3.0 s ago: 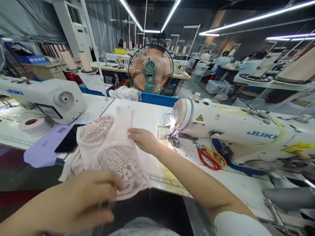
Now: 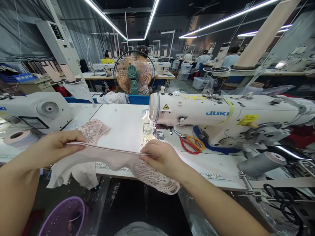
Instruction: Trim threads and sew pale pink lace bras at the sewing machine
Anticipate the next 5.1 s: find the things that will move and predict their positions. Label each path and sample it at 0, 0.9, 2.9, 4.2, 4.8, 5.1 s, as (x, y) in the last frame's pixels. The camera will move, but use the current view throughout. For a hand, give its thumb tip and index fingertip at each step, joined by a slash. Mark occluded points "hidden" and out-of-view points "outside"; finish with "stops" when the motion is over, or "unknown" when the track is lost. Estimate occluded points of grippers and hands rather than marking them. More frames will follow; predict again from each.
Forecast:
pale pink lace bra: (125, 163) (121, 178) (137, 169) (137, 163) (138, 176) (138, 180)
left hand: (83, 148)/(84, 146) (99, 123)/(96, 125) (133, 170)/(135, 157) (130, 164)/(132, 152) (138, 179)/(133, 163) (138, 183)/(133, 167)
right hand: (140, 155)/(140, 156) (130, 157)/(134, 161) (147, 157)/(145, 152) (184, 131)/(187, 129) (181, 133)/(184, 133) (184, 133)/(186, 137)

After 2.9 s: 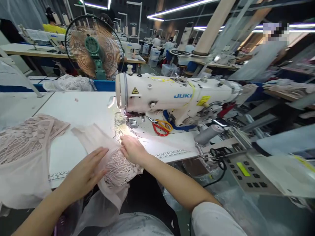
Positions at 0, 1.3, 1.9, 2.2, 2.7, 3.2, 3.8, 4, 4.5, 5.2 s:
pale pink lace bra: (111, 167) (111, 160) (113, 175) (113, 178) (102, 186) (95, 187) (88, 187) (90, 188) stops
small gray metal blade: hidden hidden hidden hidden (103, 166) (80, 157) (78, 160) (78, 160) (83, 158) (88, 160)
left hand: (105, 172)/(106, 156) (103, 163)/(104, 148) (112, 178)/(106, 161) (114, 182)/(106, 166) (86, 176)/(88, 166) (83, 174)/(85, 162) (79, 173)/(81, 164) (80, 173)/(81, 163) (79, 173)/(81, 163) (82, 174)/(84, 163)
right hand: (122, 151)/(119, 146) (156, 118)/(158, 116) (153, 120)/(156, 120) (156, 120)/(158, 124) (105, 160)/(106, 165) (83, 158)/(82, 160) (80, 160)/(77, 156) (84, 162)/(78, 157) (87, 160)/(84, 156) (94, 162)/(91, 161)

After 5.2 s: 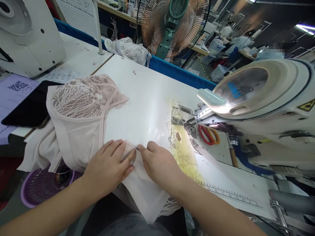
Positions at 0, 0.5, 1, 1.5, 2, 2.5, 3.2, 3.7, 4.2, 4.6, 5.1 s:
pale pink lace bra: (144, 190) (148, 188) (147, 191) (148, 190) (147, 192) (148, 189) (153, 188) (151, 191) (153, 188) (154, 187) (157, 190)
small gray metal blade: (137, 148) (142, 147) (131, 143) (144, 153) (134, 146) (140, 150) (165, 165) (142, 150) (156, 159) (166, 167) (167, 164)
left hand: (131, 163)/(134, 151) (133, 170)/(133, 153) (133, 172)/(135, 155) (133, 172)/(137, 155) (133, 171)/(137, 154) (133, 170)/(137, 154) (147, 176)/(145, 156) (145, 188)/(149, 163) (142, 186)/(151, 163) (142, 186)/(150, 162) (163, 190)/(164, 170)
right hand: (145, 155)/(139, 150) (146, 152)/(143, 155) (139, 150)/(133, 147) (153, 159)/(147, 159) (144, 155)/(137, 153) (148, 157)/(143, 155) (168, 167)/(166, 175) (149, 159)/(143, 154) (165, 166)/(158, 163) (178, 175)/(169, 173) (174, 170)/(169, 173)

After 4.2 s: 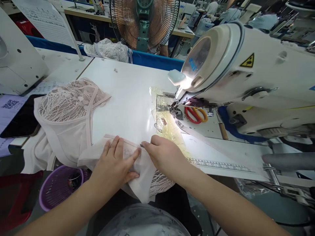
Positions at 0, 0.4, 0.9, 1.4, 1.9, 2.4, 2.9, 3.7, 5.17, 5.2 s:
pale pink lace bra: (143, 172) (144, 170) (144, 172) (142, 166) (145, 166) (146, 169) (142, 166) (144, 165) (140, 166) (140, 165)
small gray metal blade: (142, 146) (153, 151) (151, 148) (149, 150) (150, 150) (167, 160) (150, 147) (147, 147) (154, 149) (154, 149)
left hand: (134, 172)/(138, 150) (133, 172)/(137, 150) (151, 171)/(150, 154) (150, 175)/(151, 156) (153, 173)/(152, 155) (146, 166)/(148, 155) (141, 165)/(150, 153) (141, 164)/(151, 152) (169, 169)/(165, 155) (170, 169)/(165, 155)
right hand: (149, 150)/(145, 149) (163, 156)/(156, 156) (157, 151)/(154, 155) (159, 156)/(155, 157) (159, 156)/(154, 156) (172, 162)/(165, 164) (158, 149)/(153, 151) (158, 151)/(151, 151) (163, 152)/(158, 152) (163, 152)/(158, 152)

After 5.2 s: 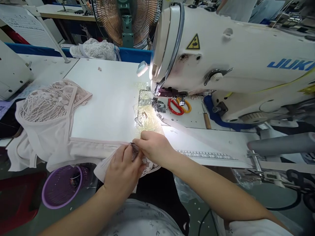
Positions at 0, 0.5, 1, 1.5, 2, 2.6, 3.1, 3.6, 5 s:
pale pink lace bra: (115, 159) (114, 156) (115, 156) (119, 156) (119, 155) (120, 154) (121, 154) (120, 158) (151, 224)
small gray metal blade: (132, 143) (141, 142) (161, 139) (155, 141) (160, 141) (172, 140) (180, 141) (199, 131) (231, 145)
left hand: (144, 161)/(142, 148) (144, 161)/(143, 147) (148, 162)/(145, 147) (159, 164)/(154, 146) (157, 164)/(155, 146) (157, 164)/(156, 146) (158, 164)/(156, 146) (151, 172)/(153, 153) (127, 196)/(131, 174)
right hand: (141, 145)/(137, 146) (150, 145)/(146, 147) (167, 141)/(163, 145) (159, 145)/(157, 148) (160, 143)/(159, 147) (171, 142)/(167, 147) (181, 142)/(174, 145) (196, 132)/(189, 129) outside

